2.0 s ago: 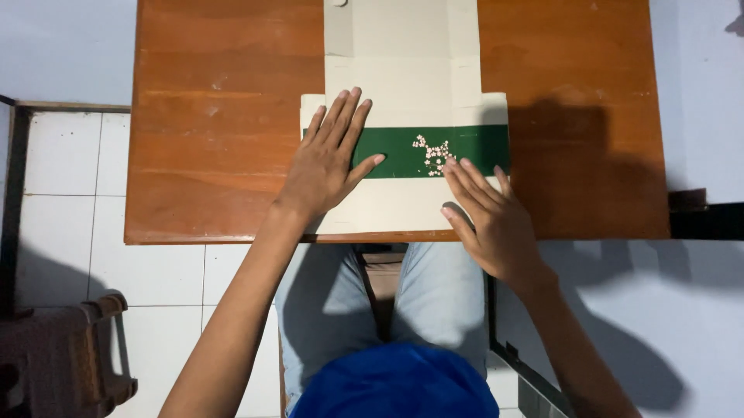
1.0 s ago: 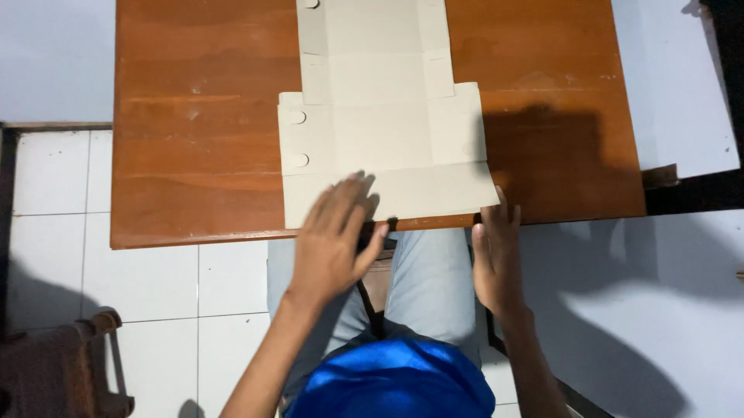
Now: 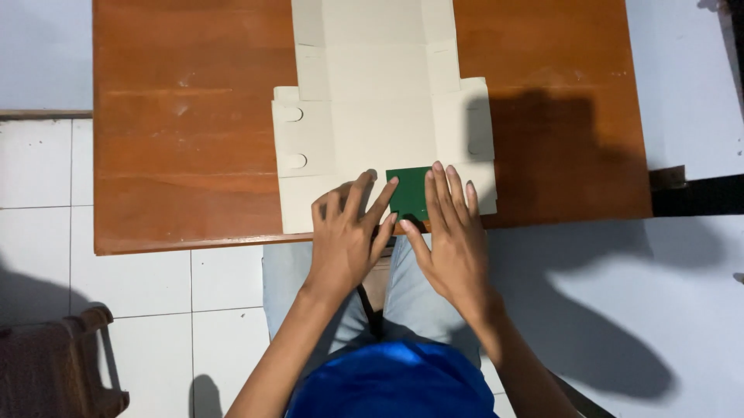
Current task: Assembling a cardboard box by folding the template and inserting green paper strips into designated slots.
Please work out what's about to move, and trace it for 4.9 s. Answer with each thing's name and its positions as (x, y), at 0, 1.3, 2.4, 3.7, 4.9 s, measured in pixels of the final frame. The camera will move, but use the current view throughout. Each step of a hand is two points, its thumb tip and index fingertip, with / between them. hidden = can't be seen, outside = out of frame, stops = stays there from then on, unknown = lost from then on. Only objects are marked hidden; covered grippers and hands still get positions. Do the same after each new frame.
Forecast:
left hand: (395, 216)/(397, 183) (396, 216)/(396, 182) (394, 215)/(400, 141) (284, 216)/(264, 179) (308, 254)/(273, 220)
right hand: (400, 221)/(426, 175) (409, 181)/(420, 129) (402, 176)/(423, 119) (334, 271)/(345, 214) (335, 259)/(343, 204)

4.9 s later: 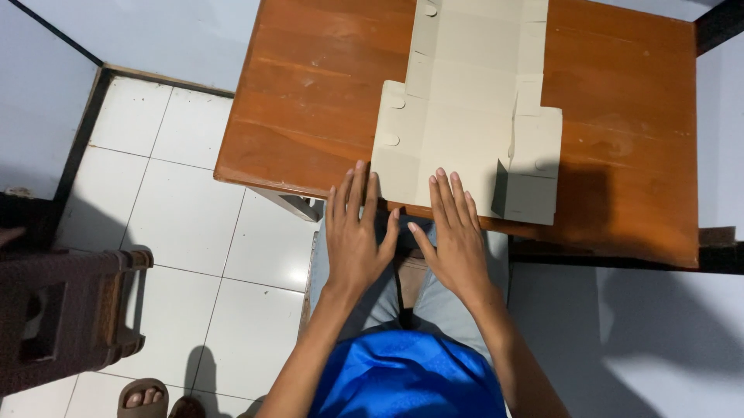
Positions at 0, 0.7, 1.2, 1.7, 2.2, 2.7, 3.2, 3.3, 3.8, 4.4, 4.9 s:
left hand: (395, 210)/(377, 174) (449, 213)/(447, 182) (458, 218)/(441, 178) (402, 181)/(396, 144) (399, 177)/(378, 140) (405, 167)/(391, 129) (453, 145)/(463, 130) (450, 145)/(459, 127) (451, 148)/(454, 113) (446, 159)/(450, 122) (445, 163)/(474, 140)
right hand: (409, 225)/(429, 179) (438, 225)/(447, 183) (436, 224)/(448, 180) (429, 222)/(448, 180) (428, 222)/(447, 181) unknown

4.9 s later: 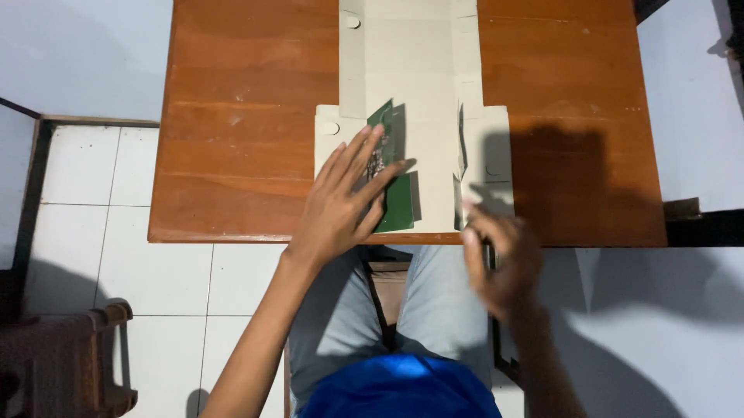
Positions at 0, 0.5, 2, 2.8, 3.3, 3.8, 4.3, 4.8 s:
cream and green cardboard box template: (412, 98) (409, 95) (430, 85) (429, 85) (430, 85) (430, 84) (421, 86) (417, 88)
left hand: (384, 193)/(409, 166) (390, 206)/(369, 160) (480, 168)/(476, 148) (472, 170)/(462, 176) (474, 169)/(468, 164) (479, 164)/(480, 147) (478, 164)/(480, 150) (465, 166)/(471, 169)
right hand: (465, 231)/(466, 213) (488, 201)/(489, 161) (505, 162)/(494, 161) (506, 158)/(485, 164) (505, 162)/(487, 160) (492, 180)/(491, 162) (489, 164)/(482, 173) (486, 166)/(481, 175)

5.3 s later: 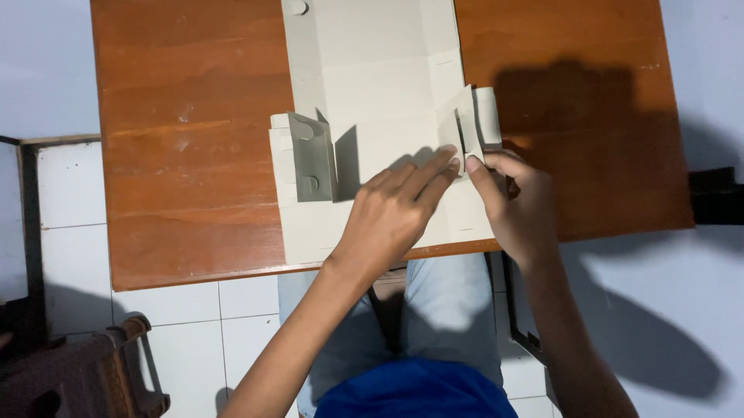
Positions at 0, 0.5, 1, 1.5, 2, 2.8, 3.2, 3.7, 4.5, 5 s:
cream and green cardboard box template: (377, 88) (376, 90) (375, 89) (376, 89) (373, 90) (373, 87) (372, 89) (370, 89) (357, 97) (343, 103)
left hand: (441, 178)/(449, 176) (444, 176)/(450, 172) (432, 173)/(451, 168) (456, 180)/(448, 159) (453, 182)/(443, 152) (446, 161)/(433, 165) (442, 158)/(440, 167) (438, 162)/(429, 167) (259, 189)/(264, 183) (294, 185)/(304, 188)
right hand: (471, 164)/(468, 167) (474, 165)/(477, 166) (472, 167)/(474, 167) (464, 167)/(475, 170) (466, 164)/(469, 168) (463, 161)/(473, 175) (449, 167)/(478, 158) (448, 163)/(474, 142) (446, 162)/(490, 185) (336, 176)/(348, 184)

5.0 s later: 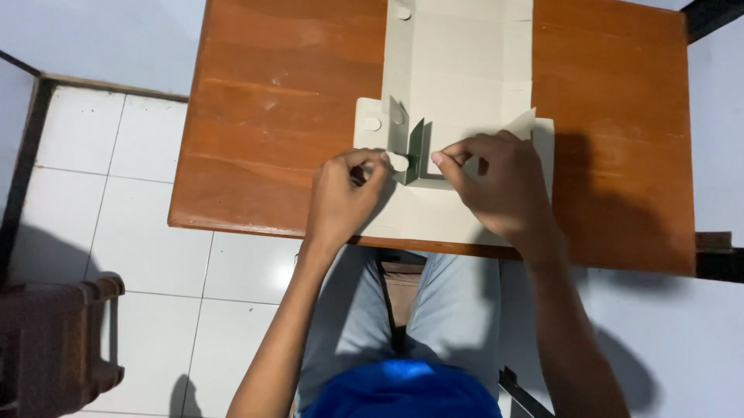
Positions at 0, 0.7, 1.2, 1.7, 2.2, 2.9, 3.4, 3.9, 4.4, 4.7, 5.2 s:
cream and green cardboard box template: (458, 95) (449, 94) (448, 94) (448, 94) (441, 93) (442, 94) (446, 94) (457, 93) (467, 89) (478, 84) (476, 88)
left hand: (386, 158)/(389, 164) (394, 158)/(405, 165) (392, 159)/(401, 167) (403, 164)/(403, 169) (407, 155)/(383, 177) (403, 163)/(380, 175) (406, 162)/(399, 173) (425, 160)/(396, 169) (426, 164)/(412, 152) (443, 155)/(408, 169) (405, 126)/(399, 90)
right hand: (438, 155)/(440, 166) (429, 156)/(430, 156) (427, 156)/(424, 154) (427, 158)/(431, 160) (428, 164)/(433, 167) (424, 160)/(426, 162) (418, 155)/(419, 159) (429, 160)/(432, 171) (428, 164)/(422, 162) (491, 108)/(480, 98) (536, 132)/(534, 108)

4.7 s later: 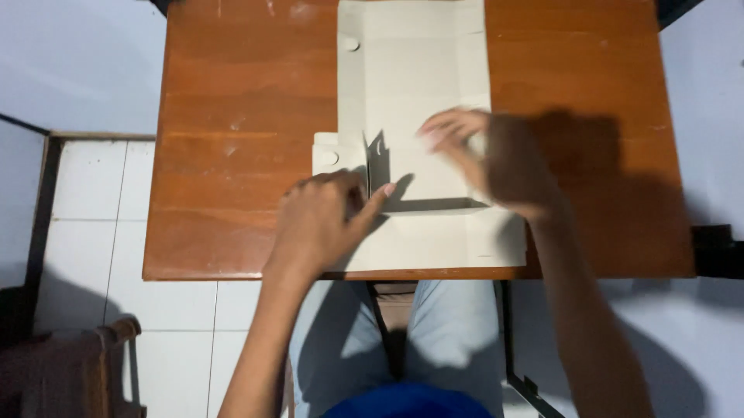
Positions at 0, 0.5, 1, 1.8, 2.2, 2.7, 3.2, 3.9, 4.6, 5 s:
left hand: (386, 192)/(362, 205) (355, 162)/(346, 128) (348, 160)/(333, 129) (348, 162)/(342, 132) (347, 161)/(341, 130) (352, 112)/(342, 95) (387, 90)/(391, 58) (387, 91)/(392, 58) (438, 81)/(439, 35) (437, 84)/(437, 33)
right hand: (428, 140)/(417, 130) (496, 148)/(491, 124) (470, 145)/(451, 131) (462, 129)/(459, 118) (455, 136)/(453, 110) (460, 134)/(452, 106) (494, 55)/(492, 39) (455, 70)/(446, 48) (449, 81)/(451, 44) (453, 82)/(450, 42)

